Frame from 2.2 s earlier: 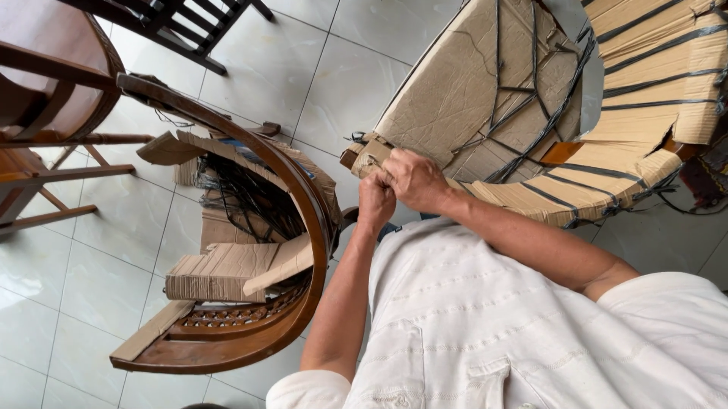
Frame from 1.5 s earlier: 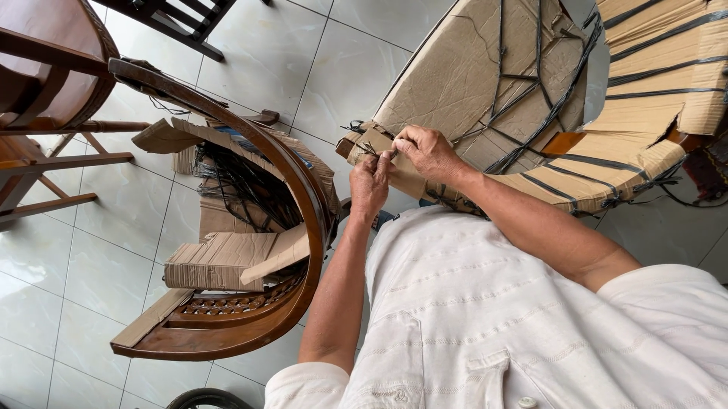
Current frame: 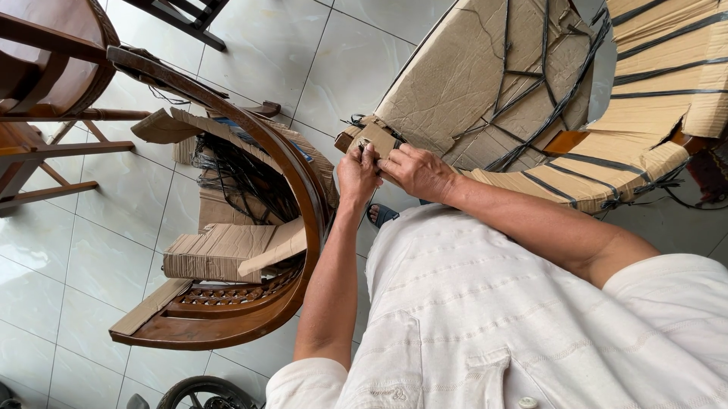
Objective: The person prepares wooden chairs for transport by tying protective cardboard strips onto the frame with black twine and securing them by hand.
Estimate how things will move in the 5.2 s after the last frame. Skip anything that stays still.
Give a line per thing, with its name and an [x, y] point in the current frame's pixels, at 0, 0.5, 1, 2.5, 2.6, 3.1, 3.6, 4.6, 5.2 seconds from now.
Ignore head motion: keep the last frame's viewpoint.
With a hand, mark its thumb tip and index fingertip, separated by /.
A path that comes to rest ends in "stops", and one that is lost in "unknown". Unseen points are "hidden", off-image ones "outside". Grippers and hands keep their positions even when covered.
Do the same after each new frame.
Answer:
short black twine tie: [374, 160] [383, 160] [388, 169] [386, 169] [387, 169] [395, 161] [391, 163] [398, 156] [397, 157]
left hand: [368, 147]/[377, 159] [354, 153]/[346, 141] [393, 168]/[383, 173] [372, 177]/[381, 190] [374, 177]/[383, 189] [368, 161]/[379, 172] [369, 165]/[379, 179] [383, 155]/[388, 167] [377, 146]/[384, 155]
right hand: [381, 171]/[386, 169] [389, 166]/[390, 173] [389, 161]/[390, 169] [390, 151]/[401, 157] [389, 151]/[398, 159] [399, 161]/[405, 166] [395, 156]/[400, 159] [414, 151]/[418, 162] [412, 151]/[416, 161]

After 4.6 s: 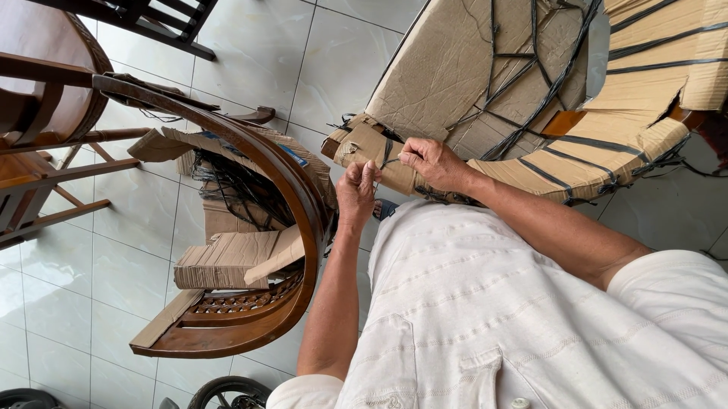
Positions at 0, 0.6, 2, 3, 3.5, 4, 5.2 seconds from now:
short black twine tie: [386, 159] [385, 159] [378, 162] [370, 168] [374, 165] [375, 163] [371, 167]
right hand: [400, 153]/[406, 163] [399, 153]/[405, 161] [385, 150]/[390, 161] [372, 158]/[371, 167] [383, 149]/[387, 159] [382, 145]/[378, 144] [373, 158]/[377, 165]

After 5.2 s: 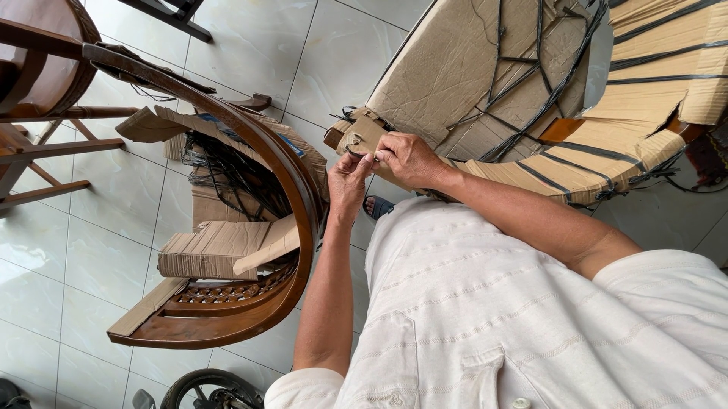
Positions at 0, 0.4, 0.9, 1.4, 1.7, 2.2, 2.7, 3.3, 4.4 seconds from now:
left hand: [372, 153]/[373, 153] [372, 152]/[374, 151] [371, 153]/[369, 149] [372, 167]/[355, 147] [371, 167]/[354, 147] [366, 169]/[356, 148] [367, 167]/[370, 168] [372, 171]/[372, 171] [375, 239]/[375, 234]
right hand: [377, 150]/[381, 157] [378, 152]/[375, 150] [375, 156]/[370, 149] [375, 156]/[372, 156] [374, 160]/[372, 161] [373, 162]/[377, 165] [376, 157]/[378, 165] [377, 156]/[381, 159] [504, 177]/[510, 177]

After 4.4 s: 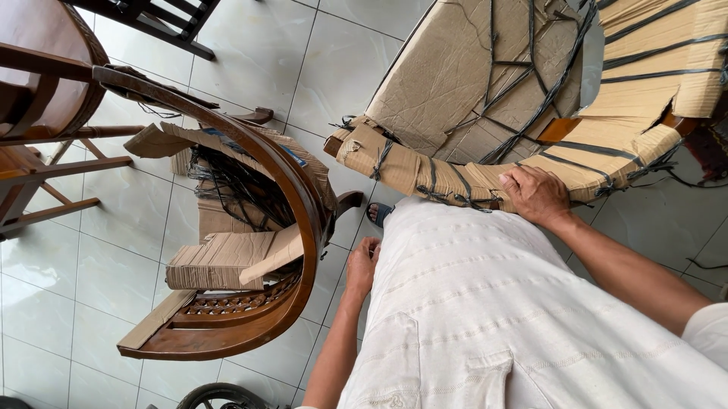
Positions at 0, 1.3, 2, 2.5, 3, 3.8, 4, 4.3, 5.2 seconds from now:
long black twine strand: hidden hidden hidden hidden hidden hidden hidden [514, 139] [491, 116]
left hand: [378, 246]/[378, 241] [322, 252]/[309, 246] [317, 254]/[304, 248] [317, 253]/[303, 249] [317, 256]/[301, 246] [455, 154]/[445, 152] [450, 157]/[444, 153] [447, 156]/[445, 150] [450, 148]/[450, 144]
right hand: [503, 180]/[509, 180] [507, 177]/[509, 176] [506, 181]/[508, 179] [509, 179]/[512, 178] [508, 180]/[509, 178] [499, 185]/[501, 188] [507, 164]/[503, 166] [523, 130]/[519, 129] [508, 106]/[508, 106]

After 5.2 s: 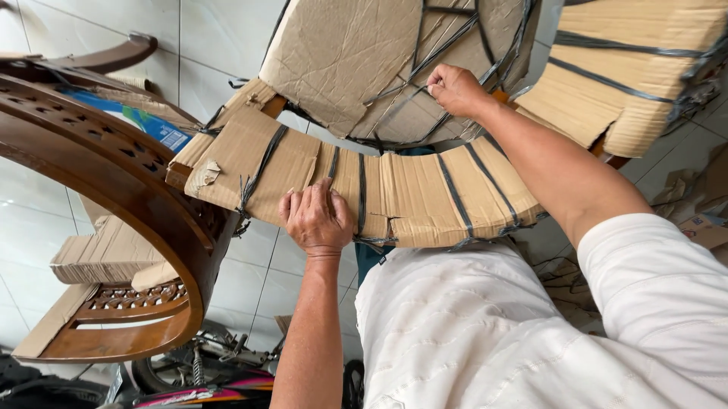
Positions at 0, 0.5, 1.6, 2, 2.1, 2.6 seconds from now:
long black twine strand: [409, 100] [435, 90] [389, 141] [393, 142] [408, 140] [372, 273]
left hand: [329, 192]/[331, 182] [328, 197]/[326, 189] [403, 222]/[401, 221] [398, 221]/[399, 217] [378, 224]/[380, 219] [363, 293]/[372, 307]
right hand: [430, 89]/[430, 88] [457, 103]/[448, 96] [409, 149]/[408, 153] [405, 144]/[411, 146] [407, 132]/[419, 133] [430, 196]/[433, 196]

